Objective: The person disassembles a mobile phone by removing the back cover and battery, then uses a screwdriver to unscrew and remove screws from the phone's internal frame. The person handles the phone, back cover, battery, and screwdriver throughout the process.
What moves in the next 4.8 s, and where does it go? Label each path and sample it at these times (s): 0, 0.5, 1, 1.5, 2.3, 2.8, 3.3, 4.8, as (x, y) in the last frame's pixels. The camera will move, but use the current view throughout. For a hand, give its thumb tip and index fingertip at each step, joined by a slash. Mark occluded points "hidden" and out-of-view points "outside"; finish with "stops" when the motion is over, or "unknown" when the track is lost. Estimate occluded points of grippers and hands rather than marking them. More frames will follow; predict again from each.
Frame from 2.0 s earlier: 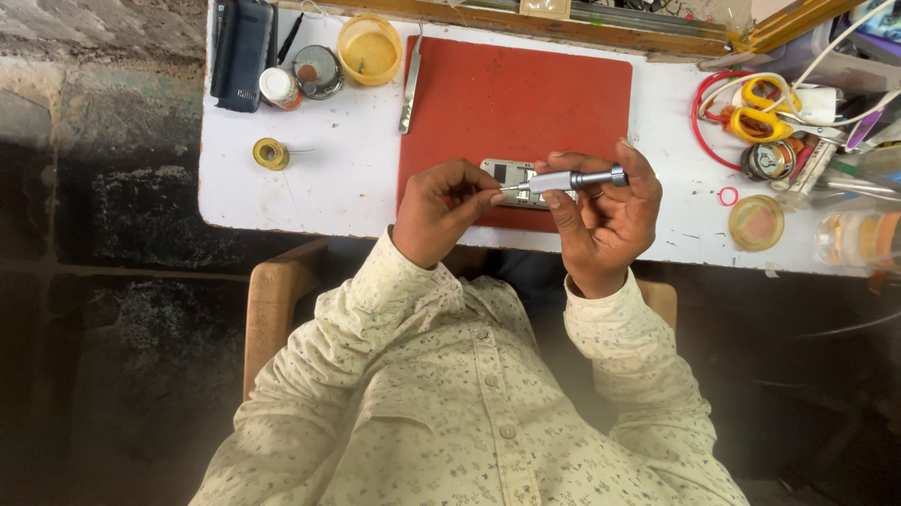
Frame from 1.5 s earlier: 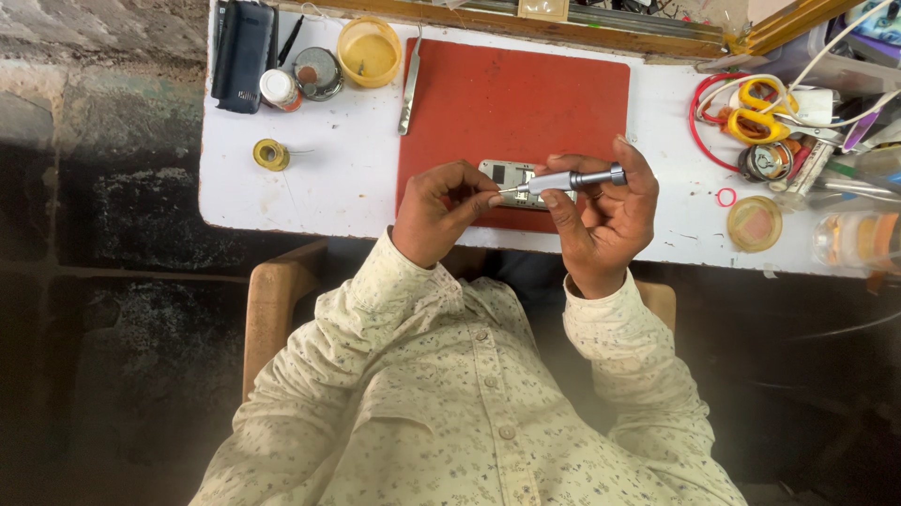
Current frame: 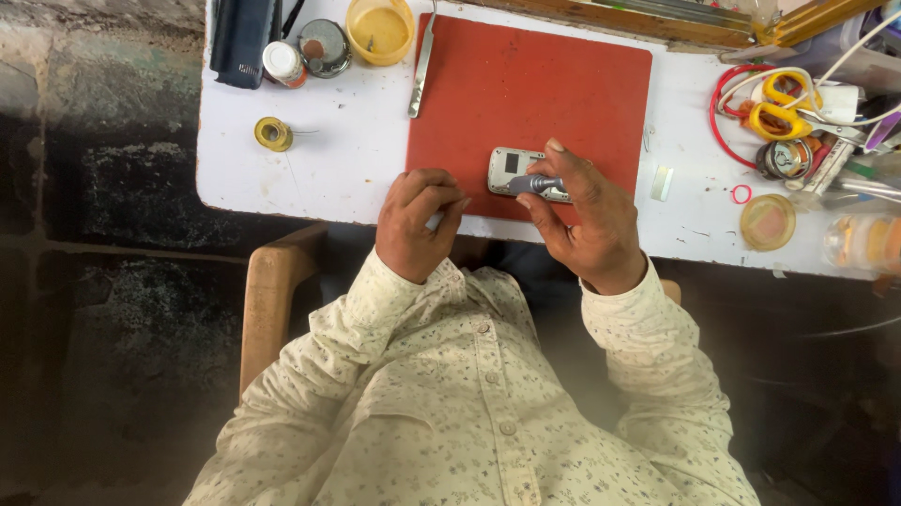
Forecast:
silver-blue precision screwdriver: (534, 183) (529, 182) (521, 181) (515, 183) (515, 179) (518, 180) (509, 181) (500, 180)
left hand: (462, 200)/(457, 195) (464, 200)/(460, 196) (470, 200)/(468, 191) (504, 202)/(503, 144) (499, 199)/(502, 145) (494, 201)/(500, 145) stops
right hand: (520, 193)/(556, 142) (516, 193)/(541, 139) (520, 194)/(542, 140) (515, 187)/(528, 151) (502, 187)/(516, 154) (498, 186)/(519, 152) (494, 184)/(510, 149) (493, 184)/(501, 148)

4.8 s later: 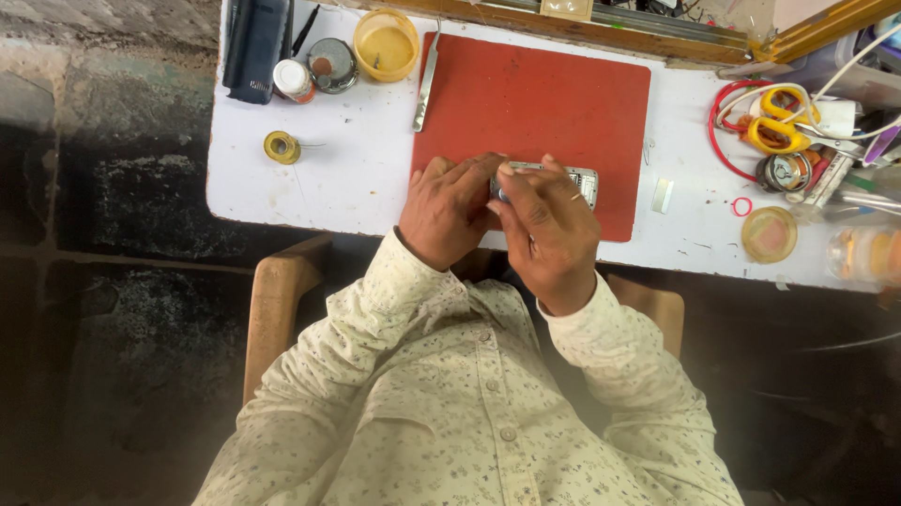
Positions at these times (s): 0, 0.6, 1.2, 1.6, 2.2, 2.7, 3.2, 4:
silver-blue precision screwdriver: (503, 193) (501, 191) (579, 181) (656, 170) (648, 176) (643, 176) (646, 175) (679, 184)
left hand: (495, 218)/(500, 160) (496, 214)/(500, 156) (434, 162)/(419, 131) (347, 121)/(330, 114) (343, 114)/(330, 118) (343, 113)/(332, 117) (381, 129)/(369, 130) (485, 173)/(466, 154)
right hand: (496, 196)/(503, 161) (501, 202)/(505, 168) (576, 189)/(624, 160) (662, 175)/(719, 152) (648, 180)/(707, 157) (644, 179)/(702, 157) (648, 179)/(706, 157) (656, 185)/(746, 179)

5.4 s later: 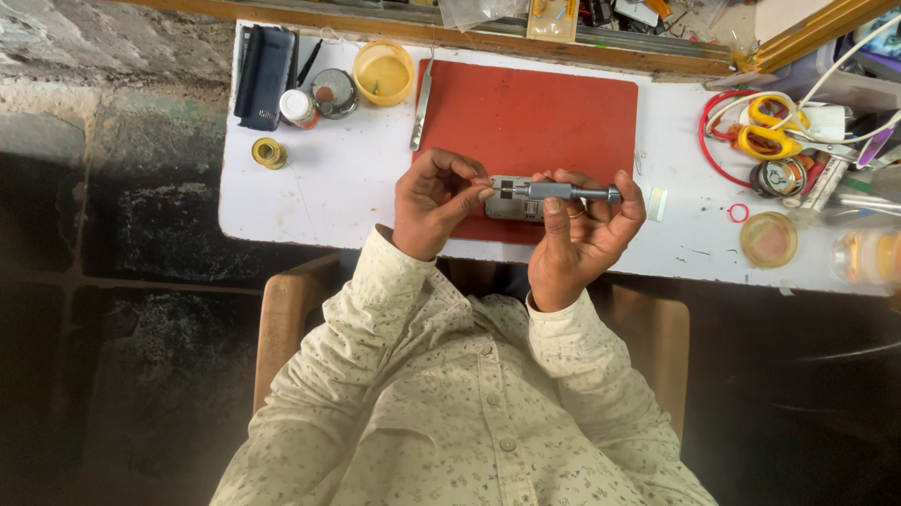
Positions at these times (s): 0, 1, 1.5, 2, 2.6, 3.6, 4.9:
silver-blue precision screwdriver: (566, 191) (566, 191) (565, 190) (564, 191) (590, 185) (536, 178) (523, 156)
left hand: (485, 191)/(467, 176) (484, 186)/(468, 178) (484, 183)/(468, 176) (484, 186)/(468, 179) (501, 200)/(484, 177) (511, 229)/(502, 175) (513, 227)/(502, 173)
right hand: (547, 200)/(620, 173) (546, 199)/(614, 179) (544, 196)/(611, 177) (541, 197)/(609, 177) (566, 194)/(642, 169) (522, 191)/(556, 152) (519, 169)/(532, 112)

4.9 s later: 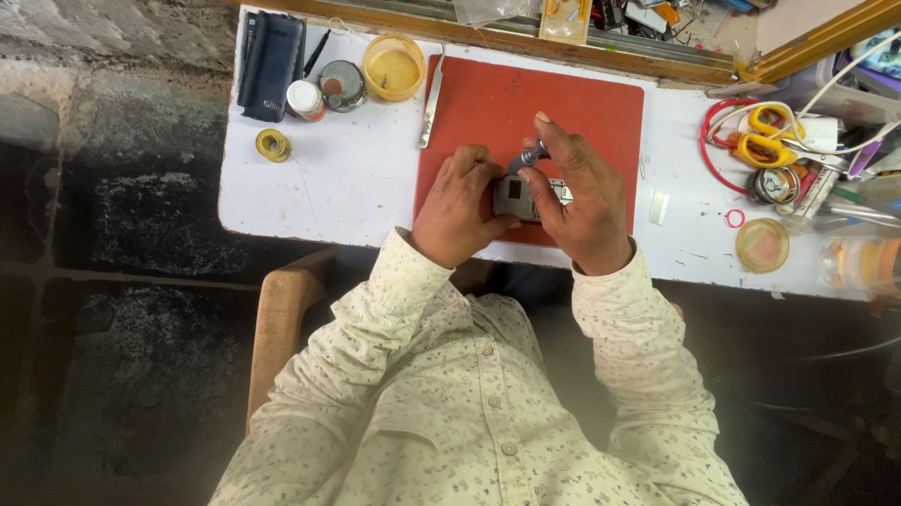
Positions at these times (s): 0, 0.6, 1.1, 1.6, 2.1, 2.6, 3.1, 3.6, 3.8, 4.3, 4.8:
silver-blue precision screwdriver: (528, 156) (524, 153) (516, 157) (516, 158) (518, 154) (516, 152) (503, 163) (513, 155) (516, 154) (519, 153) (556, 159)
left hand: (511, 227)/(502, 173) (510, 226)/(500, 173) (508, 222)/(499, 173) (507, 220)/(500, 170) (505, 220)/(497, 173) (505, 215)/(498, 167) (504, 210)/(499, 170) (506, 212)/(501, 171) (505, 210)/(497, 168) (501, 211)/(495, 168) (510, 219)/(494, 139)
right hand: (522, 169)/(540, 113) (517, 165)/(534, 105) (515, 171)/(519, 117) (509, 164)/(516, 118) (511, 160)/(526, 108) (510, 172)/(531, 124) (499, 169)/(505, 124) (494, 157)/(515, 114) (505, 167)/(532, 120) (510, 169)/(537, 121) (537, 168)/(588, 128)

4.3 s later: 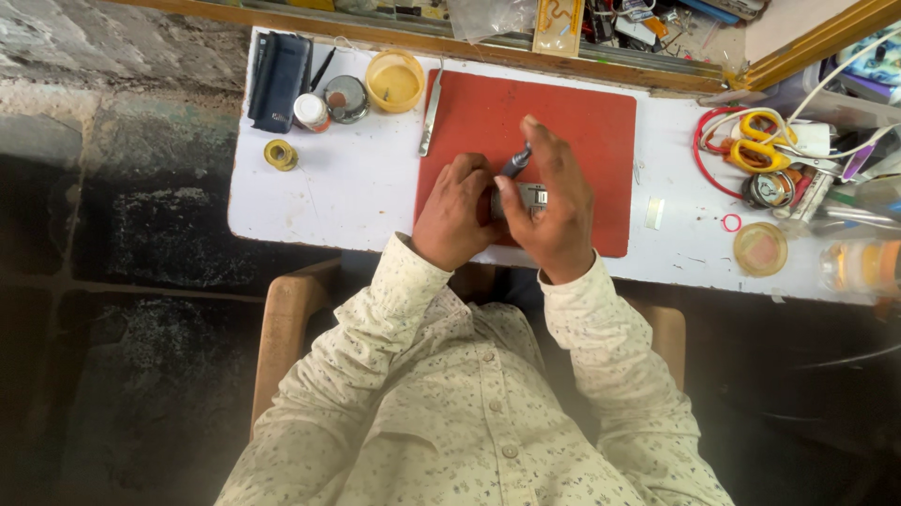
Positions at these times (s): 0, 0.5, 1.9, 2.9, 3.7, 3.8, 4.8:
silver-blue precision screwdriver: (517, 162) (554, 167) (670, 207) (670, 217) (598, 243) (598, 242) (587, 242)
left hand: (503, 220)/(495, 178) (511, 228)/(494, 150) (358, 133)/(348, 131) (407, 183)/(389, 176) (509, 249)/(496, 236) stops
right hand: (509, 178)/(533, 130) (536, 177)/(584, 137) (653, 207)/(734, 195) (656, 220)/(737, 208) (582, 249)/(659, 221) (581, 249)/(658, 221) (573, 247)/(637, 221)

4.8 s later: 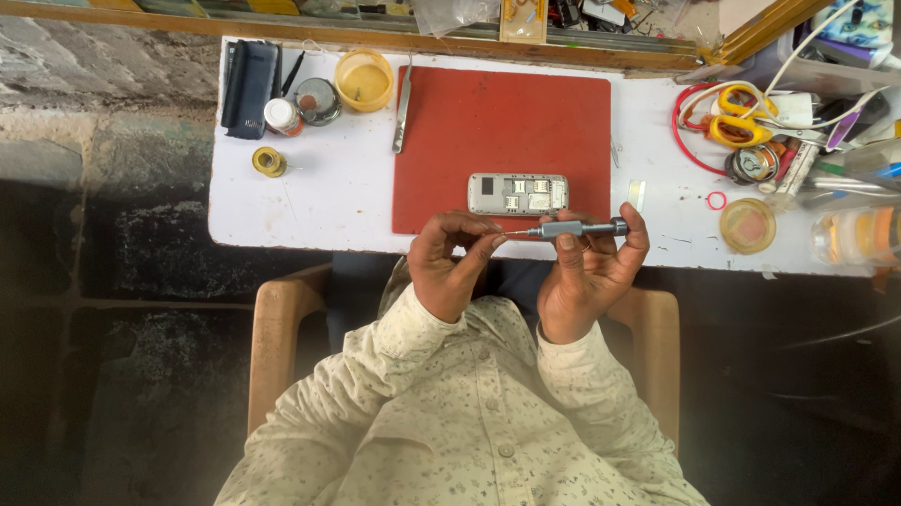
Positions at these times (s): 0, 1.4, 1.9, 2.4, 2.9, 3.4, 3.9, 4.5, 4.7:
silver-blue precision screwdriver: (574, 229) (633, 218) (647, 225) (667, 223) (634, 182) (610, 181) (603, 179) (586, 163) (588, 159)
left hand: (497, 240)/(478, 231) (471, 95)/(471, 85) unknown
right hand: (560, 235)/(623, 205) (615, 222)/(686, 203) (631, 227)/(704, 215) (647, 223)/(732, 211) (612, 191)/(685, 170) (593, 190)/(650, 166) (584, 185)/(637, 160) (579, 171)/(607, 131) (581, 171)/(615, 131)

